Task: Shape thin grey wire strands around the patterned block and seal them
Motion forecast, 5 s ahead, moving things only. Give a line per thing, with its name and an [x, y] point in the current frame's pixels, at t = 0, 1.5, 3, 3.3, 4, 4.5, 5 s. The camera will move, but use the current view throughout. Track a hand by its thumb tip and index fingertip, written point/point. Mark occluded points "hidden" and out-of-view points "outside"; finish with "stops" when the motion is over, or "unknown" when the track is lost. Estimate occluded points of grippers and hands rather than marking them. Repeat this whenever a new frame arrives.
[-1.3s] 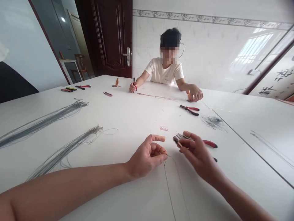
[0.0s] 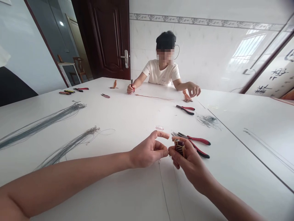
gold and dark red patterned block (lighter): [179, 148] [185, 148] [182, 157] [184, 156] [184, 151] [179, 149] [180, 150]
thin grey wire strand: [177, 184] [177, 175] [173, 171] [177, 173] [172, 158] [175, 167] [176, 169]
left hand: [170, 151]/[168, 139] [174, 147]/[170, 136] [169, 140]/[166, 132] [173, 138]/[170, 131] [169, 135]/[166, 132] [170, 136]/[168, 131] [172, 136]/[170, 132]
right hand: [172, 148]/[173, 141] [177, 147]/[179, 140] [180, 144]/[170, 148] [188, 140]/[172, 156] [187, 136]/[175, 152] [180, 135]/[170, 150] [180, 137]/[171, 153]

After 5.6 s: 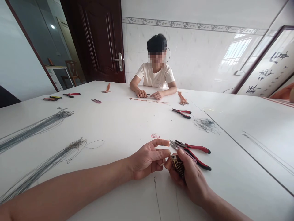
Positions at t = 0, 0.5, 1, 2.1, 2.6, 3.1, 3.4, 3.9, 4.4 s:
gold and dark red patterned block (lighter): [178, 165] [178, 166] [179, 166] [179, 167] [188, 162] [185, 164] [181, 161] [176, 158] [171, 161]
thin grey wire strand: [176, 195] [177, 195] [178, 198] [178, 197] [177, 196] [169, 193] [165, 183] [169, 205] [178, 211]
left hand: [171, 152]/[169, 145] [173, 153]/[171, 147] [174, 154]/[173, 149] [173, 155]/[173, 149] [172, 154]/[169, 148] [172, 163]/[168, 149] [172, 168]/[168, 150] [167, 151]/[163, 138] [169, 153]/[165, 138]
right hand: [178, 148]/[171, 172] [177, 149]/[171, 172] [178, 151]/[171, 173] [177, 154]/[171, 175] [179, 155]/[174, 159] [170, 163]/[174, 152] unknown

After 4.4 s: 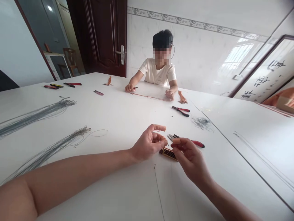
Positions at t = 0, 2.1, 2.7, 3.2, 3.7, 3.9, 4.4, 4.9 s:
thin grey wire strand: [176, 184] hidden [244, 141] [263, 153] hidden hidden hidden hidden
thin grey wire strand: [159, 193] [159, 193] [159, 193] [159, 193] [159, 193] [159, 193] [162, 184] [165, 175]
left hand: [169, 142]/[165, 130] [164, 150]/[166, 144] [160, 146]/[162, 144] [157, 141]/[159, 136] [154, 139]/[156, 133] [155, 139]/[157, 133] [155, 140]/[157, 135] [161, 150]/[164, 140]

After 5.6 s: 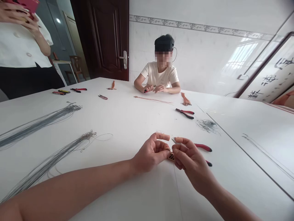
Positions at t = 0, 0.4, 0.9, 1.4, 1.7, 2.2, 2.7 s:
right hand: [175, 148]/[176, 142] [172, 151]/[173, 145] [174, 148]/[176, 143] [173, 151]/[174, 148] [171, 153]/[173, 149] [171, 151]/[174, 145] [170, 154]/[173, 147]

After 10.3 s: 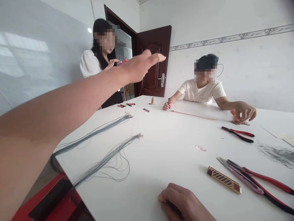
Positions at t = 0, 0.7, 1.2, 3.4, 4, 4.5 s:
thin grey wire strand: [134, 120] [146, 124] [157, 128] hidden hidden hidden
right hand: [170, 204]/[160, 206] [193, 123]/[200, 104] [170, 126]/[171, 118] unknown

